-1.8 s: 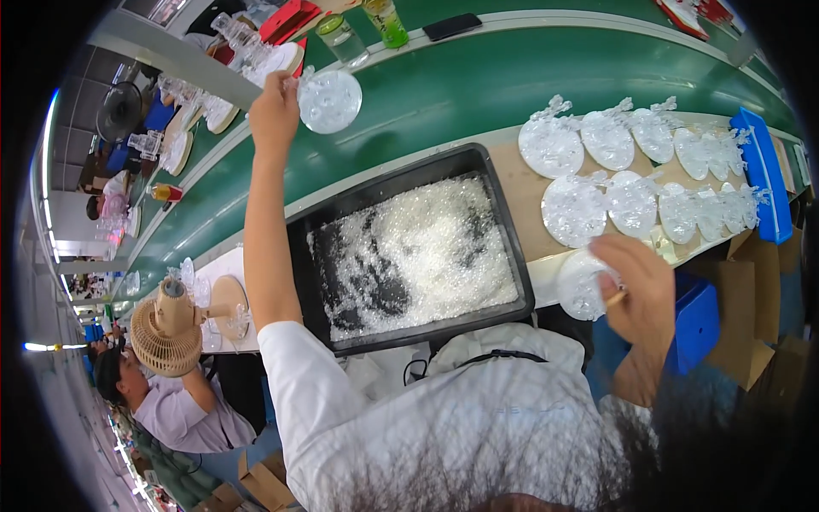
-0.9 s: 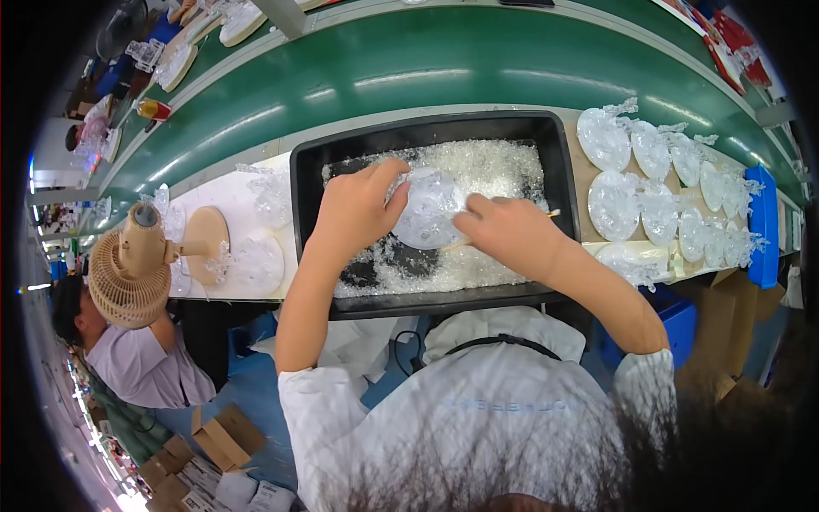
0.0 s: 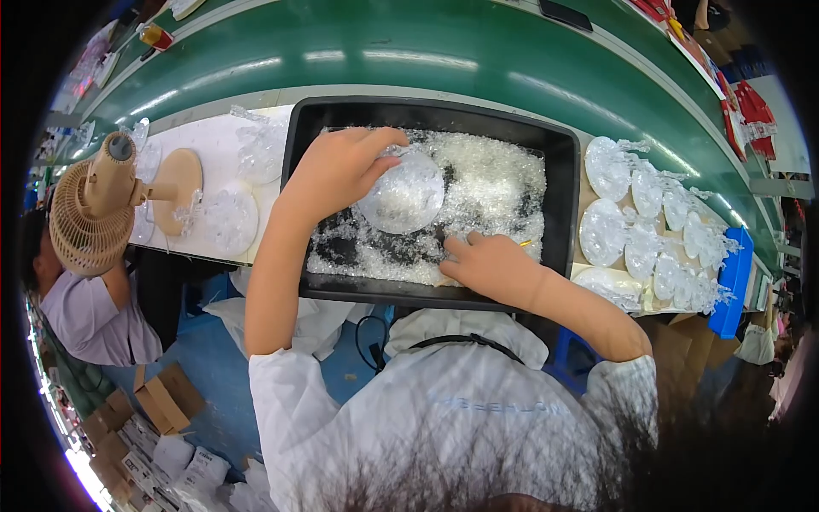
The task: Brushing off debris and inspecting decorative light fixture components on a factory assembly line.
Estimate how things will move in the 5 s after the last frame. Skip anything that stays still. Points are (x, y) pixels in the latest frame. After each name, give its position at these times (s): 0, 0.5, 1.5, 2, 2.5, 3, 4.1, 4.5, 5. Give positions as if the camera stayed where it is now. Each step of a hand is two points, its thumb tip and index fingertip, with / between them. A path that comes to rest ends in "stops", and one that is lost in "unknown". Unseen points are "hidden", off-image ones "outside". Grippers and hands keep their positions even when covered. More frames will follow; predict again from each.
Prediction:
clear crystal ornament on round white base: (402, 191) (403, 202) (438, 209) (436, 205) (423, 201) (431, 202) (421, 208) (422, 208) (415, 209)
small wooden-handled brush: (525, 243) (574, 226) (494, 254) (512, 262) (503, 262) (488, 239) (512, 264) (545, 262) (496, 243)
left hand: (393, 160)/(400, 141) (393, 167)/(406, 150) (440, 201)/(438, 186) (432, 225)/(438, 207) (426, 219)/(422, 196) (404, 242)/(424, 228) (395, 259)/(397, 222) (402, 242)/(407, 229) (366, 241)/(379, 209)
right hand: (470, 275)/(450, 263) (481, 235)/(475, 181) (465, 269)/(463, 233) (487, 270)/(487, 252) (469, 277)/(474, 251) (470, 255)/(468, 233) (481, 279)/(478, 259) (479, 271)/(475, 262) (471, 251)/(468, 242)

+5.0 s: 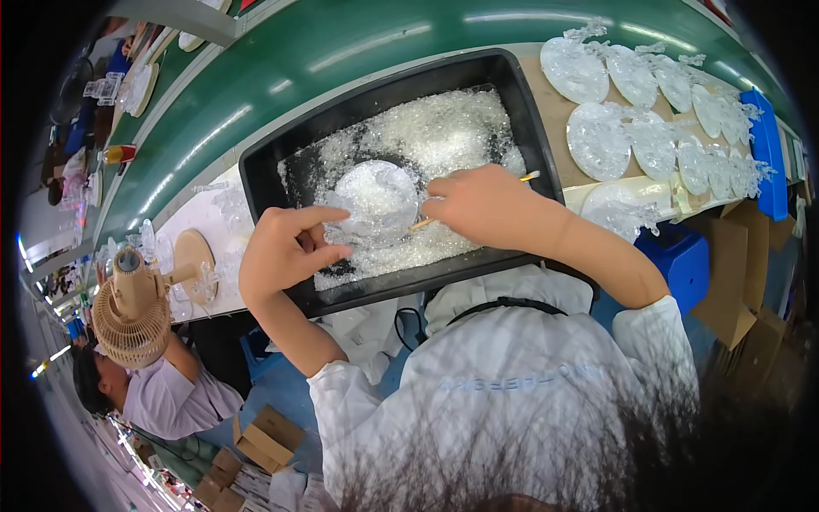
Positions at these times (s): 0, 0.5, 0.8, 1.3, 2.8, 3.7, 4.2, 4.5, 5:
clear crystal ornament on round white base: (376, 202) (375, 205) (380, 209) (383, 189) (375, 171) (392, 165) (411, 174) (414, 178) (427, 163)
small wooden-handled brush: (473, 201) (468, 177) (447, 174) (521, 169) (543, 121) stops
left hand: (342, 251)/(342, 217) (356, 219)/(323, 226) (347, 225)/(336, 213) (363, 243)/(374, 214) (344, 229)/(340, 211) (362, 219)/(347, 192) (377, 229)/(370, 229) (371, 237)/(377, 187) (384, 215)/(363, 163)
right hand: (454, 218)/(446, 210) (446, 181)/(458, 174) (443, 160)/(437, 141) (523, 154)/(499, 121) (586, 198)/(597, 165) (445, 174)/(406, 144) (455, 196)/(425, 150) (467, 210)/(429, 153) (479, 187)/(444, 124)

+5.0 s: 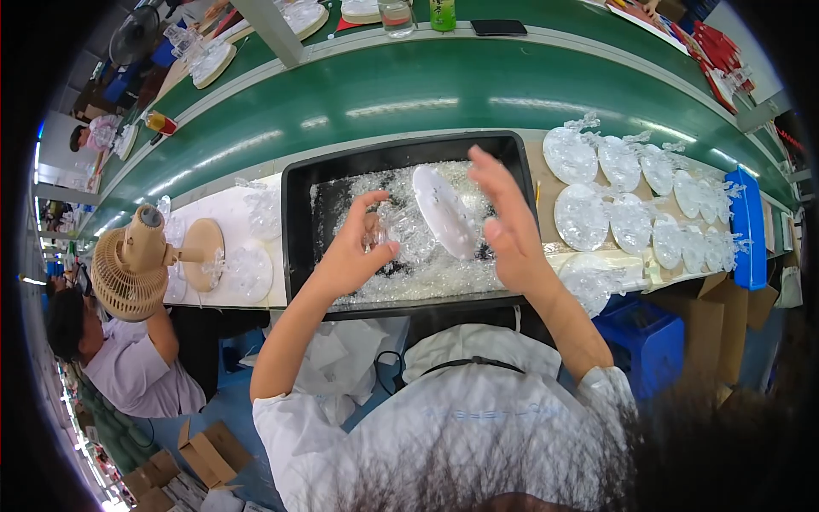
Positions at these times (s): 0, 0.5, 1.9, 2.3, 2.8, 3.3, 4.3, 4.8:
clear crystal ornament on round white base: (439, 214) (443, 199) (422, 217) (420, 225) (437, 237) (433, 231) (425, 237) (384, 210)
left hand: (396, 248)/(386, 202) (413, 263)/(398, 203) (396, 249)/(384, 187) (402, 248)/(387, 185) (393, 253)/(404, 206) (400, 245)/(407, 214) (400, 249)/(396, 221) (377, 229)/(365, 191)
right hand: (480, 230)/(462, 180) (432, 271)/(420, 202) (445, 293)/(423, 221) (445, 295)/(424, 225) (425, 293)/(411, 211) (450, 254)/(465, 173) (424, 295)/(409, 224) (559, 228)/(565, 188)

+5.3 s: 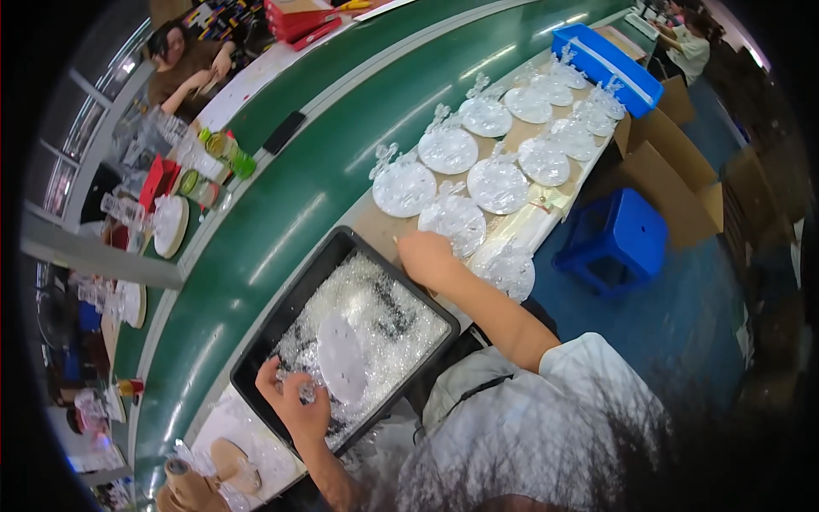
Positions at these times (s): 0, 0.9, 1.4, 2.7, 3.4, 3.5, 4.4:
clear crystal ornament on round white base: (338, 360) (334, 349) (323, 341) (325, 296) (306, 342) (301, 340) (308, 339)
small wooden-handled brush: (397, 241) (373, 299) (363, 309) (397, 288) (387, 277) (379, 284) (394, 336)
left hand: (312, 389)/(308, 380) (276, 379)/(300, 369) (288, 374)/(275, 374) (299, 346)/(263, 340) (280, 345)/(265, 341) (285, 341)/(269, 335) (278, 357)/(258, 359)
right hand: (407, 253)/(411, 256) (349, 282)/(340, 295) (347, 284)/(338, 296) (389, 257)/(381, 273) (401, 282)/(382, 274) (402, 294)/(384, 287) (387, 348)/(380, 342)

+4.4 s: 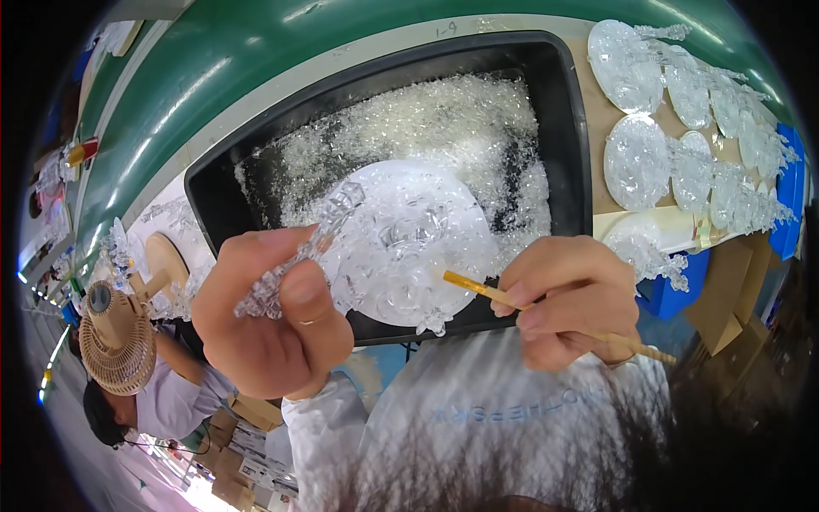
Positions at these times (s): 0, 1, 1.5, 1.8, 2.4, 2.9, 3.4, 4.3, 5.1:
clear crystal ornament on round white base: (402, 243) (411, 246) (410, 246) (409, 247) (403, 243) (381, 249) (380, 244) (373, 237) (365, 239)
small wooden-handled brush: (550, 316) (531, 319) (535, 323) (531, 335) (562, 329) (582, 295) (605, 289) (609, 281) (538, 309)
left hand: (308, 276)/(245, 233) (278, 286)/(242, 259) (277, 288)/(228, 256) (273, 293)/(227, 260) (291, 279)/(241, 249) (276, 228)/(237, 206) (233, 209)/(212, 193) (244, 222)/(221, 205) (352, 226)/(297, 200)
right hand: (519, 315)/(528, 317) (499, 323)/(510, 312) (506, 329)/(514, 318) (505, 334)/(512, 332) (511, 324)/(520, 326) (592, 327)/(578, 282) (649, 281)/(599, 266) (638, 280)/(579, 244) (482, 283)/(483, 284)

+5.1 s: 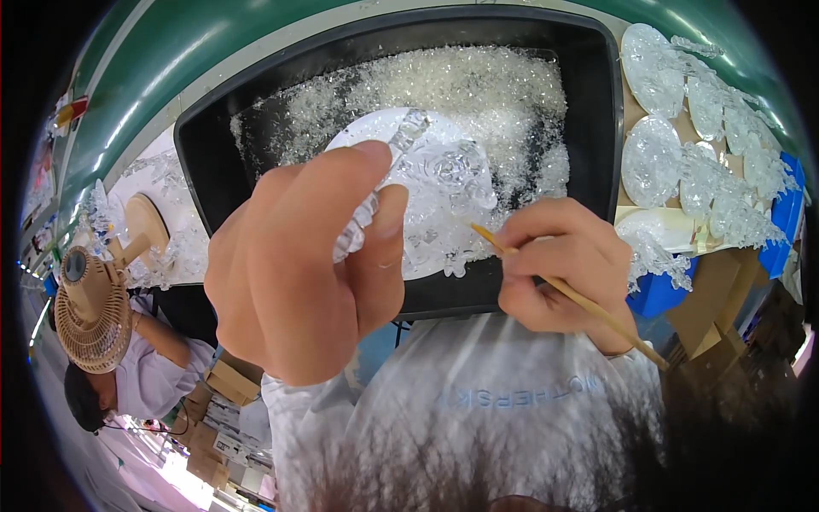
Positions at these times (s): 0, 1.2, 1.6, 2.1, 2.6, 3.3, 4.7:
clear crystal ornament on round white base: (422, 189) (426, 185) (428, 217) (426, 223) (417, 211) (375, 180) (427, 193)
small wooden-handled brush: (566, 291) (626, 271) (652, 309) (637, 295) (549, 292) (537, 376) (607, 325)
left hand: (406, 172)/(338, 132) (336, 188)/(307, 169) (235, 131)/(196, 101) (240, 176)/(159, 138) (381, 211)/(325, 172) (405, 233)/(404, 202) (271, 379)/(171, 340)
right hand: (505, 260)/(514, 260) (563, 276)/(567, 251) (636, 321)/(646, 310) (583, 299)/(633, 294) (509, 295)/(527, 295) (481, 282)/(485, 283) (586, 347)/(604, 345)

